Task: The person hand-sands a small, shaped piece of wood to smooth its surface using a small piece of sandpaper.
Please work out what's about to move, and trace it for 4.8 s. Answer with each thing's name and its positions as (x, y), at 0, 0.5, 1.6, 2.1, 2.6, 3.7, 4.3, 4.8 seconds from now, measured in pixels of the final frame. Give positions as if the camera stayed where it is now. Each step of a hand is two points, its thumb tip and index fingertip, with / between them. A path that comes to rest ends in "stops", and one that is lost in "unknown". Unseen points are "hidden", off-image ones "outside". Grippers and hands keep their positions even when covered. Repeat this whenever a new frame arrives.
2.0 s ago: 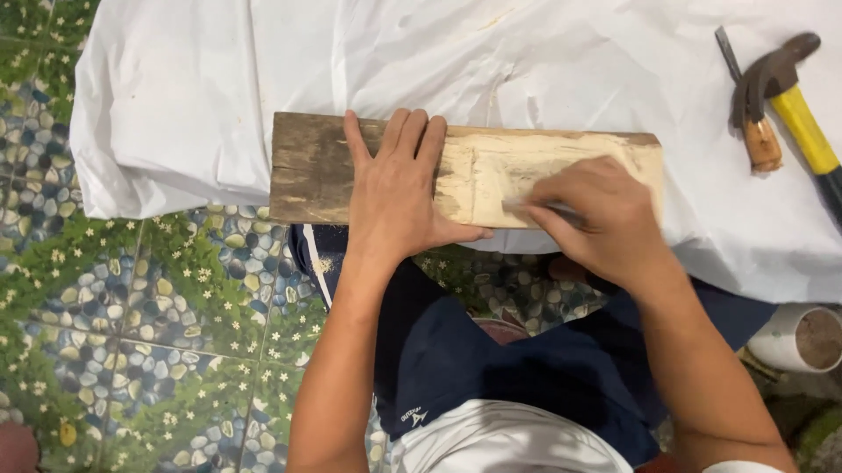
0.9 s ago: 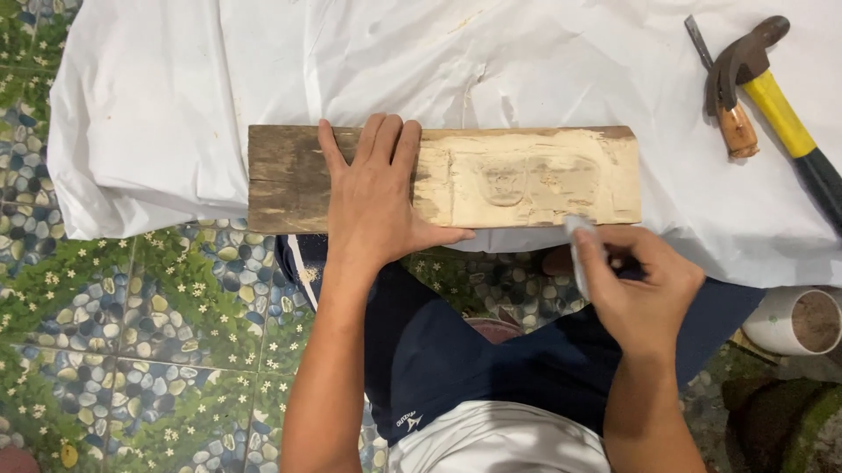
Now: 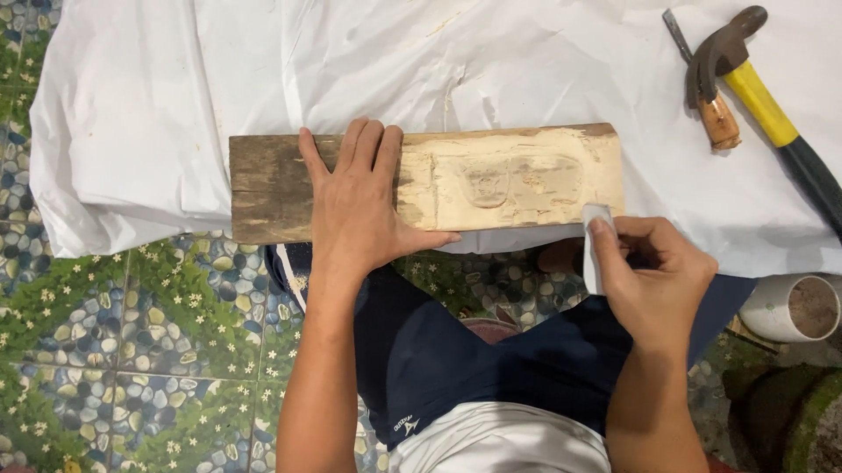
small folded piece of sandpaper: (595, 243) (596, 246) (584, 183) (564, 128) (551, 138) (496, 136) (475, 139) (464, 121)
left hand: (457, 239)/(393, 126) (457, 241)/(396, 129) (460, 217)/(403, 106) (463, 212)/(399, 107) (460, 220)/(398, 109) (455, 221)/(393, 111) stops
right hand: (603, 223)/(616, 225) (606, 221)/(619, 221) (591, 186)/(594, 175) (572, 131)/(573, 120) (559, 142)/(553, 130) (499, 134)/(493, 129) (481, 136)/(477, 132) (470, 121)/(470, 120)

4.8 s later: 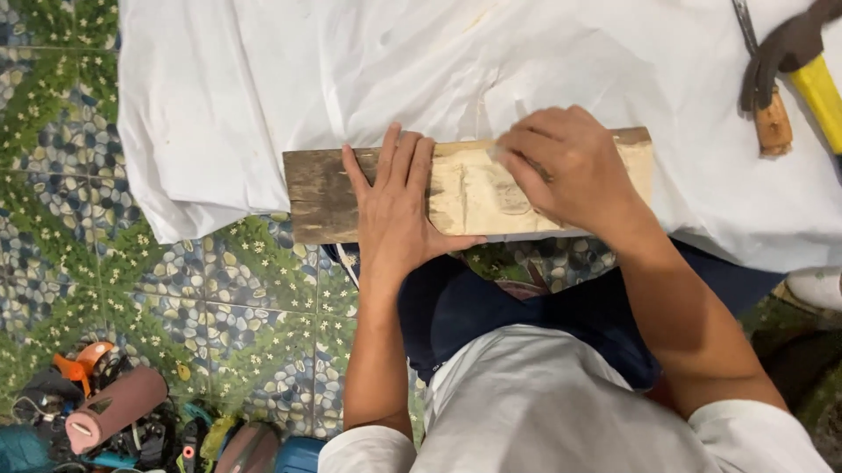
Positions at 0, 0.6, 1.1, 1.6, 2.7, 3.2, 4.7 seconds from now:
small folded piece of sandpaper: (499, 154) (495, 151) (488, 162) (483, 164) (484, 185) (487, 190) (487, 207)
right hand: (505, 155)/(505, 152) (498, 156)/(496, 149) (491, 164)/(486, 155) (495, 161)/(489, 151) (484, 180)/(489, 179) (489, 189)/(492, 186) (503, 213)/(495, 200)

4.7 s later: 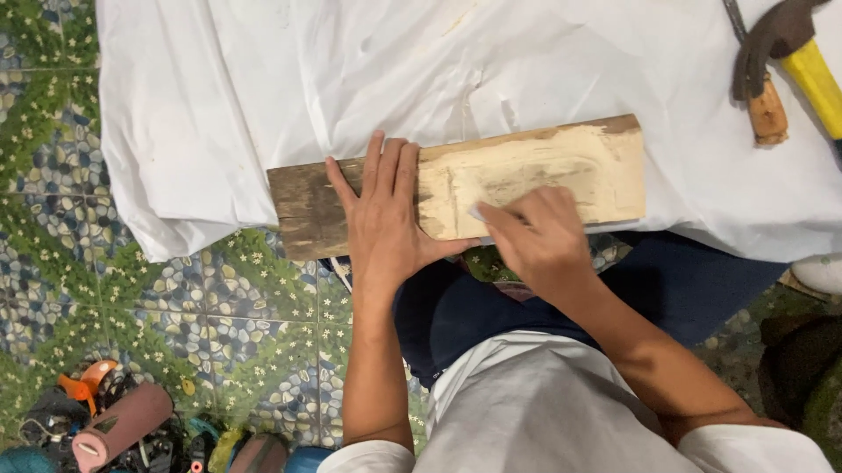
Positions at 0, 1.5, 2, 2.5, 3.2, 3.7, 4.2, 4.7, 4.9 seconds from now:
small folded piece of sandpaper: (476, 213) (495, 218) (523, 229) (518, 228) (548, 238) (564, 243) (577, 238) (612, 224) (615, 225)
right hand: (493, 218)/(483, 206) (504, 221)/(498, 213) (514, 221)/(516, 221) (512, 217)/(517, 219) (534, 224)/(547, 231) (545, 228)/(559, 234) (563, 226)/(585, 241) (592, 217)/(610, 237) (601, 215)/(623, 239)

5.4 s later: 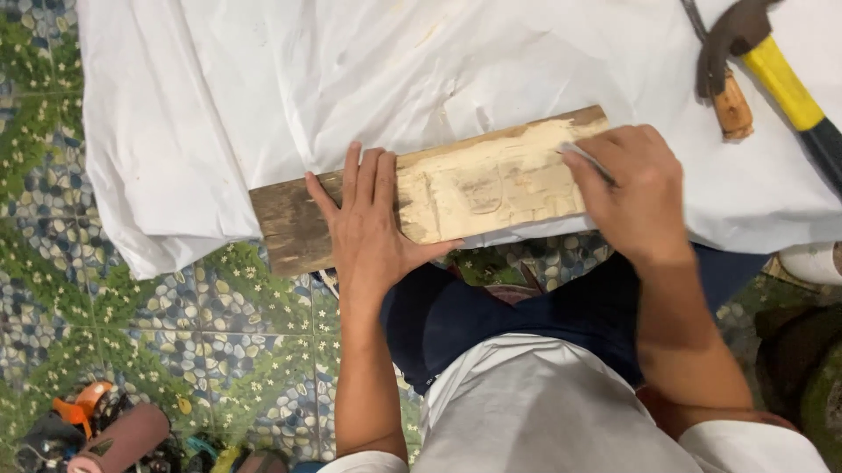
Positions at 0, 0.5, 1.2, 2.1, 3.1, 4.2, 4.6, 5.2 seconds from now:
small folded piece of sandpaper: (585, 159) (584, 158) (563, 155) (552, 166) (475, 178) (453, 172) (448, 175) (443, 192)
right hand: (576, 155)/(585, 142) (578, 164)/(571, 139) (558, 160)/(547, 148) (543, 169)/(532, 160) (490, 174)/(480, 169) (472, 168)/(461, 163) (458, 173)/(447, 170) (444, 191)/(452, 198)

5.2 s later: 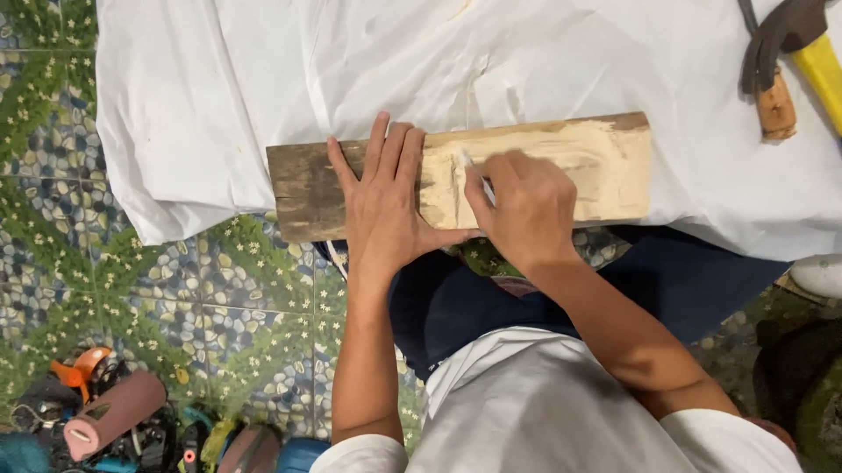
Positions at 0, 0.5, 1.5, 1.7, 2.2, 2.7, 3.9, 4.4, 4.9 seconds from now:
small folded piece of sandpaper: (474, 172) (474, 171) (466, 160) (478, 190) (474, 169) (478, 178) (486, 194) (482, 186) (482, 175)

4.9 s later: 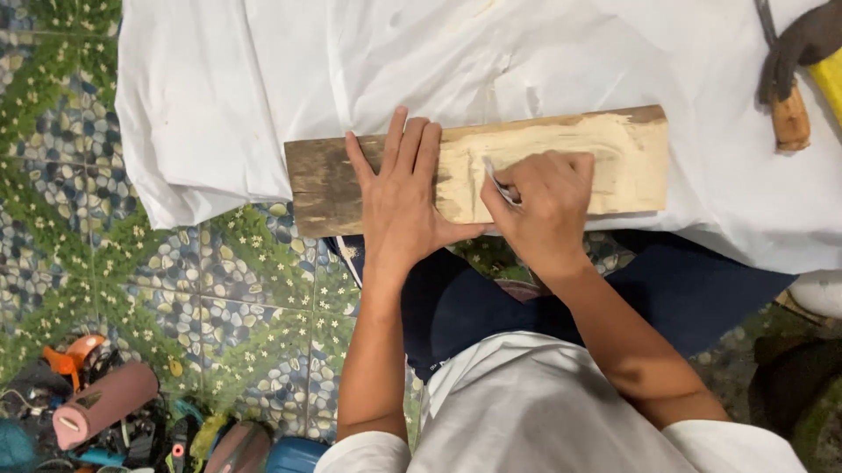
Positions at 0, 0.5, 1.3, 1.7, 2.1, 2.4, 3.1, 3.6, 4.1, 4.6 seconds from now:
small folded piece of sandpaper: (499, 183) (510, 205) (527, 208) (525, 213) (526, 203) (509, 197) (523, 192) (514, 184) (519, 186) (602, 201)
left hand: (499, 227)/(437, 126) (499, 227)/(435, 126) (485, 225)/(425, 123) (486, 229)/(418, 127) (488, 216)/(431, 118) (486, 215)/(426, 119) (487, 209)/(427, 110) (493, 204)/(437, 107) (488, 205)/(430, 107) (488, 210)/(431, 113)
right hand: (495, 183)/(505, 190) (506, 197)/(512, 201) (507, 198)/(513, 199) (515, 209)/(522, 204) (512, 188)/(524, 193) (492, 182)/(506, 185) (498, 173)/(513, 180) (503, 173)/(516, 181) (501, 170)/(514, 179) (573, 189)/(592, 195)

